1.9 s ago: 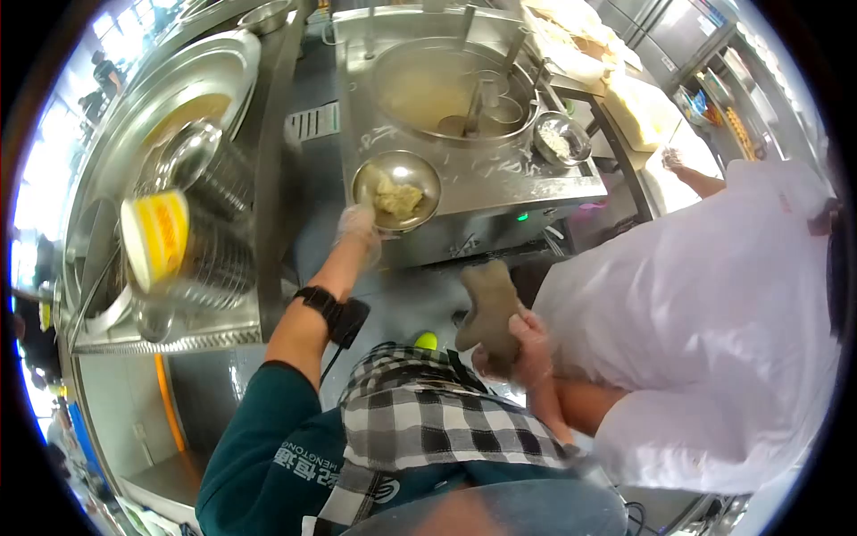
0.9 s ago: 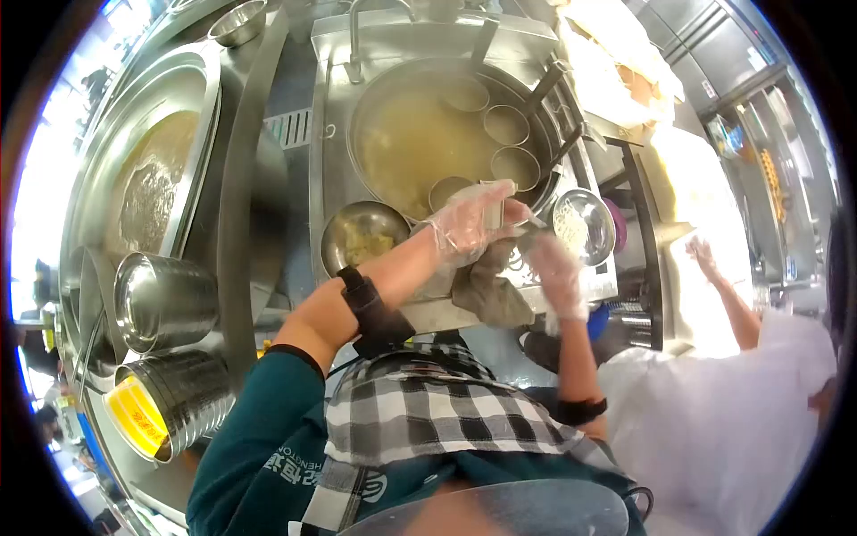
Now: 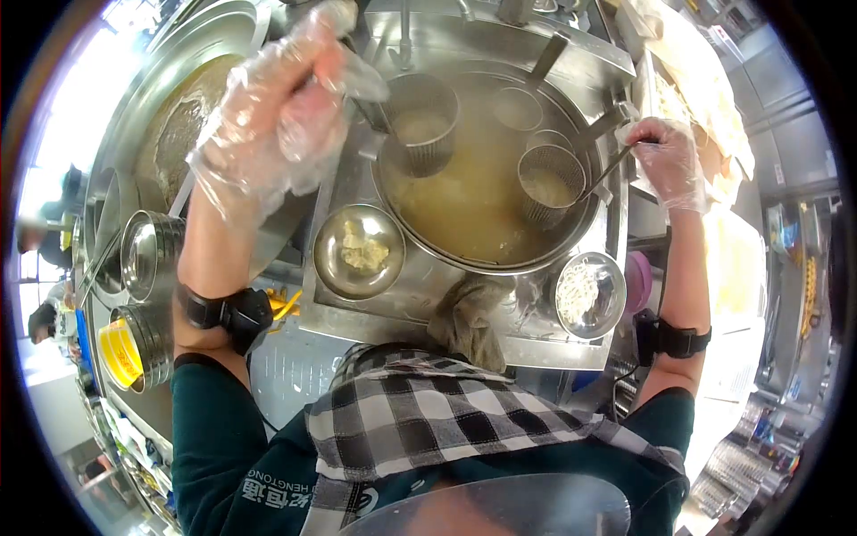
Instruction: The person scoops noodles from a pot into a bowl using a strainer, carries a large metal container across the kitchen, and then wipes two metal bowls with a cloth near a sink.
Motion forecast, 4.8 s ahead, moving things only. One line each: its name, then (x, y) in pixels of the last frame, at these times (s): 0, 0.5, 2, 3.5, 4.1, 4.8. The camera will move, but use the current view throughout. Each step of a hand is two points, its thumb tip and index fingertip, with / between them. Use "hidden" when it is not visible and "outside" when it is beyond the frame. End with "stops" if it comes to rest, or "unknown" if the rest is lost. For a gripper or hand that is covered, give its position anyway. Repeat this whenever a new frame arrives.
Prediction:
steel noodle strainer basket: (420, 122) (260, 135) hidden (303, 194) stops
steel noodle strainer basket: (550, 184) (393, 64) (320, 131) stops
steel noodle strainer basket: (549, 143) (549, 143) (549, 143) (560, 181) (610, 84) (602, 86)
left hand: (312, 39)/(351, 32) (132, 90)/(166, 87) (283, 128)/(307, 130) (563, 173)/(556, 139) (343, 267)/(341, 256) (339, 294)/(339, 288)
right hand: (639, 143)/(629, 135) outside (474, 35)/(460, 10) (675, 133)/(671, 129) (684, 48)/(679, 42) (561, 69)/(559, 63)

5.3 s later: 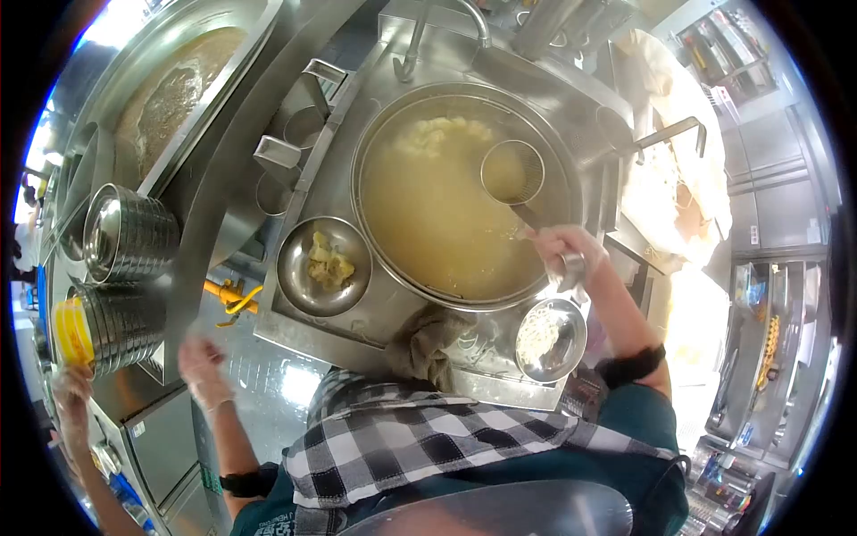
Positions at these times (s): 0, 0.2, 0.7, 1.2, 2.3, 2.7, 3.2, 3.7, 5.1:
steel noodle strainer basket: (512, 172) (527, 185) (468, 261) (440, 288) (516, 104) (486, 230) (508, 184) hidden (477, 194)
steel serving bowl: hidden hidden (83, 324) (79, 307) (404, 252) (294, 308) (256, 352) (261, 348) (299, 359)
left hand: (203, 331)/(204, 333) (114, 400)/(123, 401) (81, 361)/(85, 354) (76, 342)/(76, 338) (364, 284)/(366, 255) (264, 338)/(254, 289) (242, 383)/(232, 351) (247, 383)/(236, 357) (271, 381)/(267, 347)
right hand: (551, 227)/(541, 231) (550, 310)/(534, 294) (485, 359)/(478, 361) (451, 388)/(458, 388) (467, 334)/(473, 305) (530, 262)/(523, 253) (540, 119)/(546, 118) (479, 95)/(484, 92) (613, 174)/(618, 168)

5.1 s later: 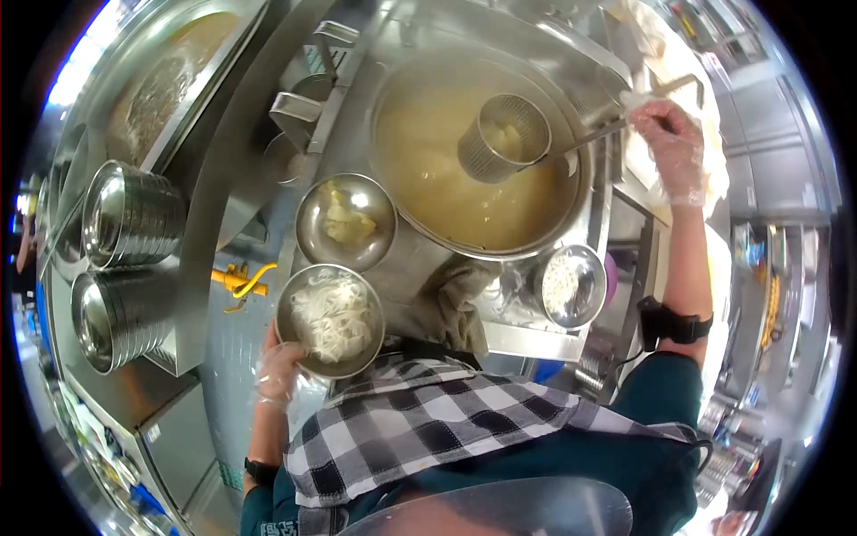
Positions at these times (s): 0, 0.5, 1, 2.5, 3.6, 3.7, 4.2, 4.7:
grey-brown cloth: (453, 303) (453, 303) (453, 303) hidden (473, 311) (491, 319) (505, 329) (504, 328)
steel noodle strainer basket: (505, 137) (608, 171) (630, 199) (252, 239) (260, 239) stops
steel serving bowl: (329, 320) (419, 306) (402, 293) (421, 272) (421, 272) (421, 272) (425, 296) (446, 308)
left hand: (299, 348)/(291, 314) (383, 314)/(380, 286) (365, 302)/(368, 279) (261, 363)/(260, 348) (351, 268)/(343, 256) (342, 259)/(350, 259) (396, 323)/(399, 314) (421, 321)/(425, 288)
right hand: (634, 113)/(637, 108) (723, 201)/(726, 197) (747, 237)/(748, 234) (212, 261)/(217, 250) (501, 340)/(501, 331) (525, 351)/(520, 348) (533, 325)/(536, 318) (480, 347)/(465, 317)

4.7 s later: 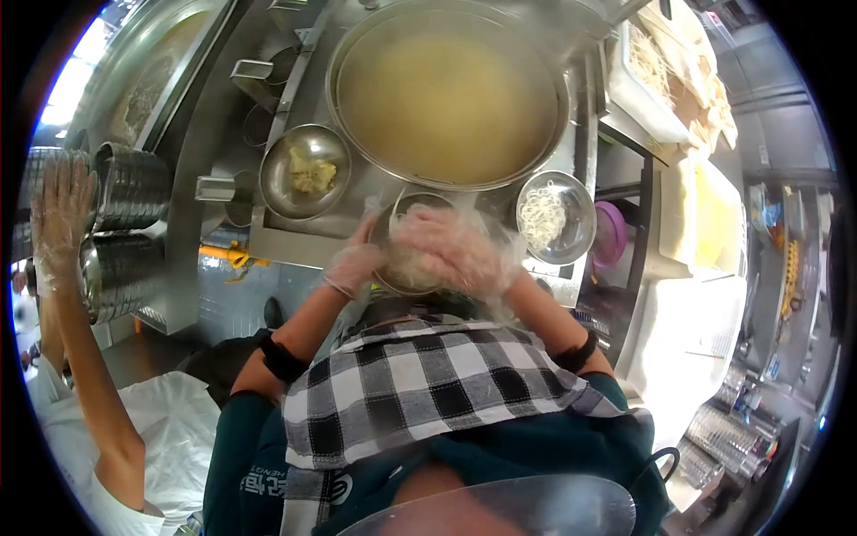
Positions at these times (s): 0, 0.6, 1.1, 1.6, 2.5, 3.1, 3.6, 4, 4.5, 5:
grey-brown cloth: (487, 271) (487, 271) (490, 269) (445, 220) (449, 218) (457, 213) (452, 208) (454, 202) (456, 191) (454, 179)
steel serving bowl: (412, 244) (377, 225) (366, 228) (371, 232) (379, 220) stops
large perforated steel pot insert: (447, 94) (447, 94) (447, 94) (447, 94) (446, 92) (446, 83) (448, 74) stops
left hand: (380, 254)/(385, 221) (351, 261)/(353, 257) (342, 270)/(343, 238) (351, 270)/(351, 260) (358, 239)/(350, 228) outside outside outside (347, 106)/(345, 104) (344, 111)/(346, 110)
right hand: (418, 261)/(401, 229) (575, 240)/(581, 246) (503, 265)/(498, 248) (415, 178)/(432, 170) (425, 190)/(430, 175) (436, 170)/(443, 167) (440, 160)/(444, 159) (438, 157)/(440, 156) (442, 155)/(446, 154) (448, 150)/(456, 155)

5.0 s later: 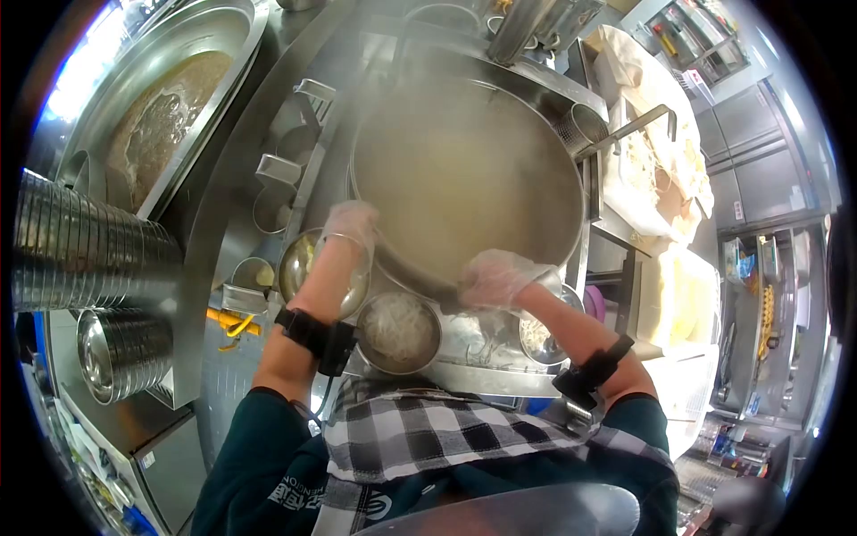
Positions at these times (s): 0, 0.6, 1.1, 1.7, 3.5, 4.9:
grey-brown cloth: (469, 303) (466, 299) (471, 303) (473, 301) (613, 243) hidden
large perforated steel pot insert: (467, 192) (468, 186) (473, 183) (477, 185) (492, 188) hidden
left hand: (368, 224)/(370, 223) (366, 216)/(369, 210) (368, 218)/(370, 213) (368, 203)/(367, 197) (443, 58)/(441, 58) unknown
right hand: (475, 293)/(479, 293) (477, 295)/(482, 289) (478, 290)/(489, 286) (481, 285)/(485, 280) (646, 145)/(644, 144) unknown

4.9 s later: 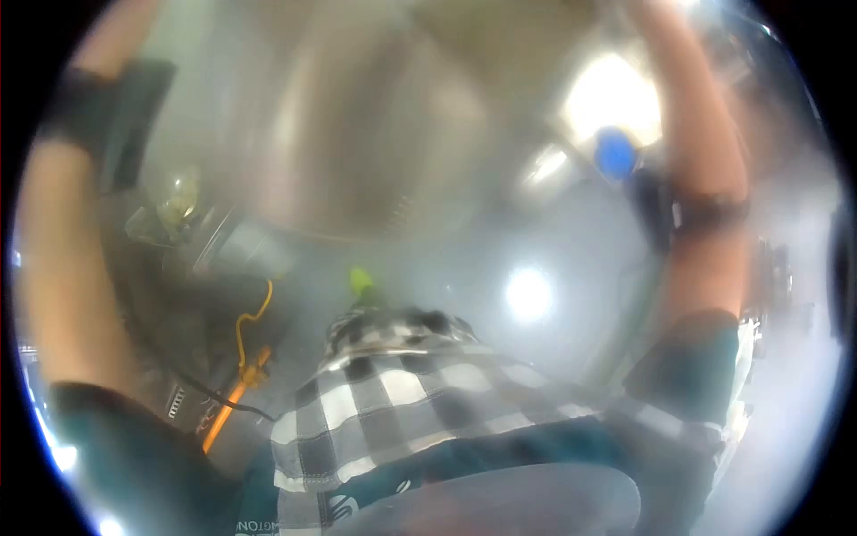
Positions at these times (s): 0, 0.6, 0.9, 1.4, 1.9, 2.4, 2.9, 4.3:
grey-brown cloth: hidden (492, 187) (535, 211) (519, 285) (568, 319) (648, 304) (694, 232) (665, 75)
large perforated steel pot insert: hidden (405, 205) (462, 209) (462, 261) (545, 302) (628, 287) (677, 222) (665, 71)

